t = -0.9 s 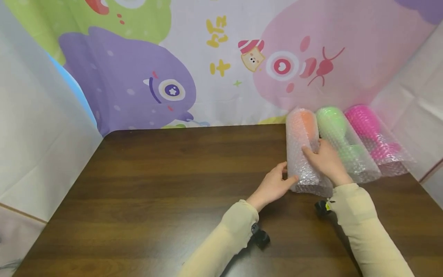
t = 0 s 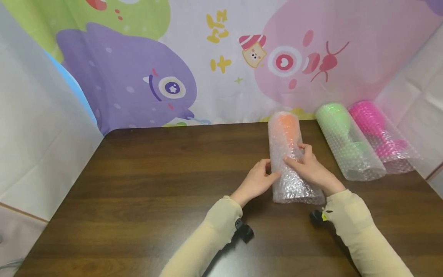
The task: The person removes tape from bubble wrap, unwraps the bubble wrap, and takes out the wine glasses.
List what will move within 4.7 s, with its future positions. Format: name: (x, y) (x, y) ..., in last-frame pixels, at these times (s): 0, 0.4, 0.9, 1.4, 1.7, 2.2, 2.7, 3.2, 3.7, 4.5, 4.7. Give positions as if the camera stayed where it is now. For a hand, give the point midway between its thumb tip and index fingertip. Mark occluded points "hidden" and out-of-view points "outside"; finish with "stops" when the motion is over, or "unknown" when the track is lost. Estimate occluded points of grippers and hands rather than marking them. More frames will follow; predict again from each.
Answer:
orange wine glass: (290, 148) (278, 151) (270, 155) (256, 159) (248, 164) (243, 168) stops
clear bubble wrap sheet: (291, 159) (278, 163) (268, 167) (255, 174) (248, 180) (244, 185) stops
left hand: (271, 164) (258, 159) (250, 161) (237, 161) (230, 166) (225, 168) (226, 171) (227, 171) (226, 159) (233, 149) (233, 149)
right hand: (287, 150) (278, 153) (267, 156) (255, 162) (247, 168) (247, 170) (253, 167) (252, 161) stops

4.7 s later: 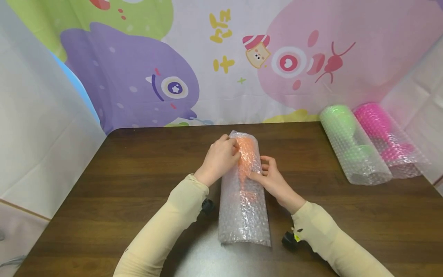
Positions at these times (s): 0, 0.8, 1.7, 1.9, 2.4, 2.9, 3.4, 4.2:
left hand: (235, 150) (232, 148) (232, 151) (233, 153) (232, 152) (231, 153) (229, 153) (228, 134)

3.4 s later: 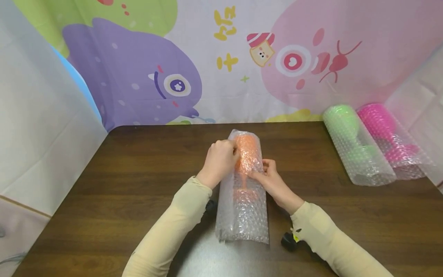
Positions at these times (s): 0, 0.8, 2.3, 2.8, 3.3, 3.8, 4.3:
left hand: (231, 152) (230, 133) (234, 136) (231, 134) stops
right hand: (252, 165) (253, 165) (246, 137) (244, 137) (244, 137) (242, 138) (240, 140)

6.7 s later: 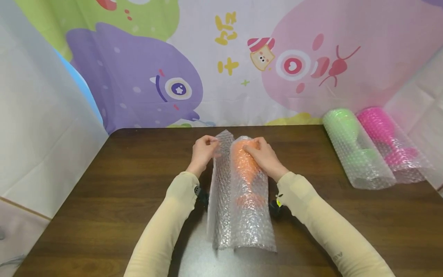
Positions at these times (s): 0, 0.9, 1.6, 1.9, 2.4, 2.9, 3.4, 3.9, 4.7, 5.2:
clear bubble wrap sheet: (239, 193) (239, 193) (239, 193) (236, 193) (231, 193) (228, 193) (227, 192) stops
left hand: (217, 141) (212, 141) (208, 140) (203, 139) (196, 139) (191, 140) (187, 140) (181, 139) (177, 141) (174, 141)
right hand: (245, 145) (252, 139) (251, 143) (250, 144) (250, 143) (247, 145) (246, 149) (249, 148) stops

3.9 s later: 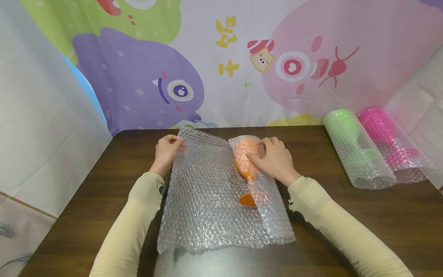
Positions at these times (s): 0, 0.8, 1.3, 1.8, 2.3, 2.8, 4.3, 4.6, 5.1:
orange wine glass: (249, 171) (254, 172) (255, 170) (259, 169) (262, 168) (265, 168) stops
clear bubble wrap sheet: (224, 192) (224, 193) (224, 192) (227, 192) (228, 192) (230, 191) (236, 191) stops
left hand: (183, 140) (179, 142) (176, 142) (176, 143) (175, 146) stops
right hand: (249, 148) (249, 148) (252, 150) (256, 148) (262, 146) (269, 144) (286, 144) (288, 144) (291, 144)

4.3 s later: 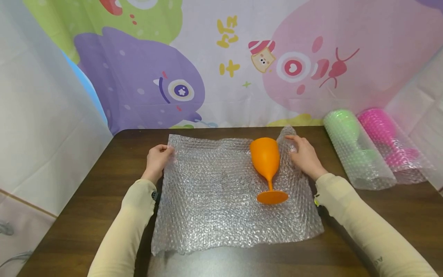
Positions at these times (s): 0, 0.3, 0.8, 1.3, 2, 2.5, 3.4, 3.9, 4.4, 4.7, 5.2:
left hand: (173, 148) (174, 148) (174, 148) (173, 150) (171, 154) (171, 165) (169, 170) (169, 167) (182, 151) (202, 149) (243, 144)
right hand: (285, 144) (287, 144) (290, 144) (291, 148) (291, 151) (294, 156) (295, 161) (295, 160) (294, 161) stops

